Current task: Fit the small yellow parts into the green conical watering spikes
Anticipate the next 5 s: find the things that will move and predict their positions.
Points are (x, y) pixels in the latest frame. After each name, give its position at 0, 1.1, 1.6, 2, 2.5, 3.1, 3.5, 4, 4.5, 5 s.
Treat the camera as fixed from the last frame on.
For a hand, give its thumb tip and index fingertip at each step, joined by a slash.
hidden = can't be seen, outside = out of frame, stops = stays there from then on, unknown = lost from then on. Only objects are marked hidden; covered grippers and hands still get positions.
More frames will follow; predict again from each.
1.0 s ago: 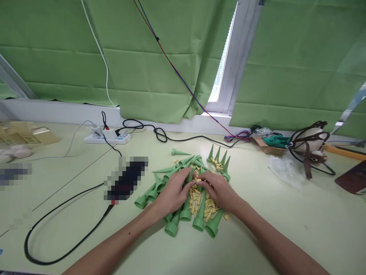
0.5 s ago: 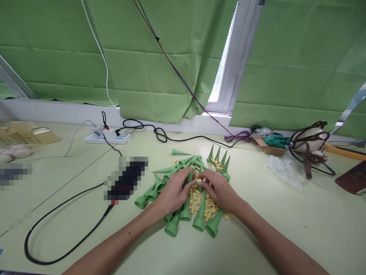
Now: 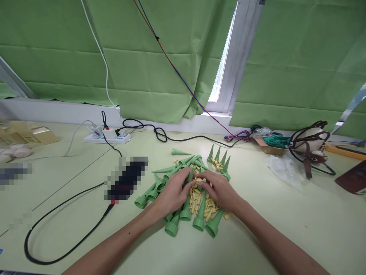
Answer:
right hand: (200, 182)/(196, 181) (202, 182)/(199, 181) (201, 182)/(198, 183) (201, 181)/(198, 182) (200, 183)/(197, 180) (200, 181)/(199, 184) (201, 182)/(199, 182) (201, 181)/(199, 180) (200, 182)/(202, 187) (202, 180)/(207, 191)

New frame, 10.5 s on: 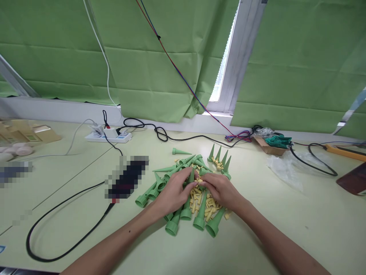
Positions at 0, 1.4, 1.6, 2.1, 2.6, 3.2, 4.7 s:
green conical watering spike: (191, 177) (191, 177) (192, 177) (191, 176) (192, 177) (193, 179) (196, 184)
right hand: (202, 182)/(201, 187) (202, 182)/(200, 182) (203, 181)/(200, 183) (202, 181)/(199, 180) (203, 181)/(201, 183) (204, 182)/(201, 184) (203, 181)/(201, 181)

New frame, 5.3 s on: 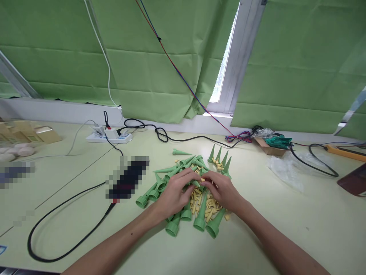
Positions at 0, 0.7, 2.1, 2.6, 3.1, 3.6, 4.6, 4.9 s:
green conical watering spike: (196, 184) (195, 184) (196, 183) (209, 165) (202, 151) (203, 156) (205, 150) (205, 150)
left hand: (192, 184)/(202, 183) (192, 185)/(202, 184) (198, 187)/(203, 179) (196, 180)/(196, 179) (203, 194)/(206, 197) (205, 196)/(204, 201) stops
right hand: (203, 182)/(201, 182) (203, 182)/(201, 184) (203, 184)/(200, 182) (210, 154)/(214, 164) (202, 144)/(203, 147) (203, 145)/(205, 150) (184, 153)/(181, 152) (183, 156)/(180, 154)

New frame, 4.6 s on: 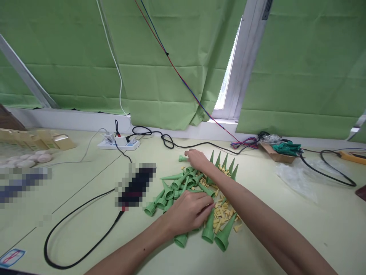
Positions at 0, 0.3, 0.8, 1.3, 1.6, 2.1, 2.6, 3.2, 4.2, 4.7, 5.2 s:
green conical watering spike: (184, 159) (183, 159) (185, 164) (186, 162) (191, 162) (203, 180) (208, 185) (206, 187) (202, 184) (201, 185) (201, 187)
left hand: (212, 204)/(211, 212) (211, 205)/(211, 211) (212, 206)/(211, 213) (212, 205)/(210, 212) (205, 185)/(201, 196) (200, 177)/(197, 168) (203, 180)/(200, 185) (201, 177)/(199, 183) (195, 172)/(194, 176) (196, 172)/(194, 176) (198, 173)/(195, 177)
right hand: (190, 159)/(187, 158) (189, 162)/(186, 160) (192, 163)/(186, 164) (197, 160)/(191, 162) (194, 165)/(191, 160) (212, 182)/(207, 172) (206, 192)/(203, 186) (209, 190)/(203, 186) (203, 194)/(204, 198) stops

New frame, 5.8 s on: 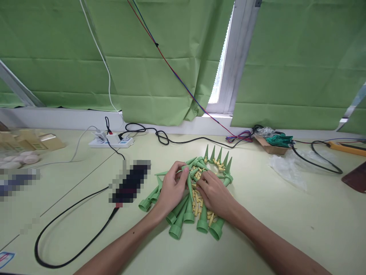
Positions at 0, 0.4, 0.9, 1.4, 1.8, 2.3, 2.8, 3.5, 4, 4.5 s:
green conical watering spike: (189, 180) (189, 181) (193, 185) (195, 189) (194, 188) (194, 188) (194, 189) (193, 190) (194, 184) (194, 181)
left hand: (190, 168)/(189, 172) (191, 168)/(189, 172) (195, 172)/(193, 177) (197, 174)/(195, 182) (197, 174)/(195, 180) (197, 174)/(194, 180) (196, 174)/(194, 180) (197, 177)/(196, 182) (198, 178)/(198, 183) (200, 179)/(198, 178)
right hand: (199, 185)/(199, 191) (203, 182)/(201, 185) (205, 181)/(201, 182) (207, 180)/(204, 182) (207, 179)/(205, 183) (206, 179)/(205, 185) (205, 179)/(201, 177) (204, 183)/(200, 185) (204, 183)/(210, 194) (205, 182)/(211, 193)

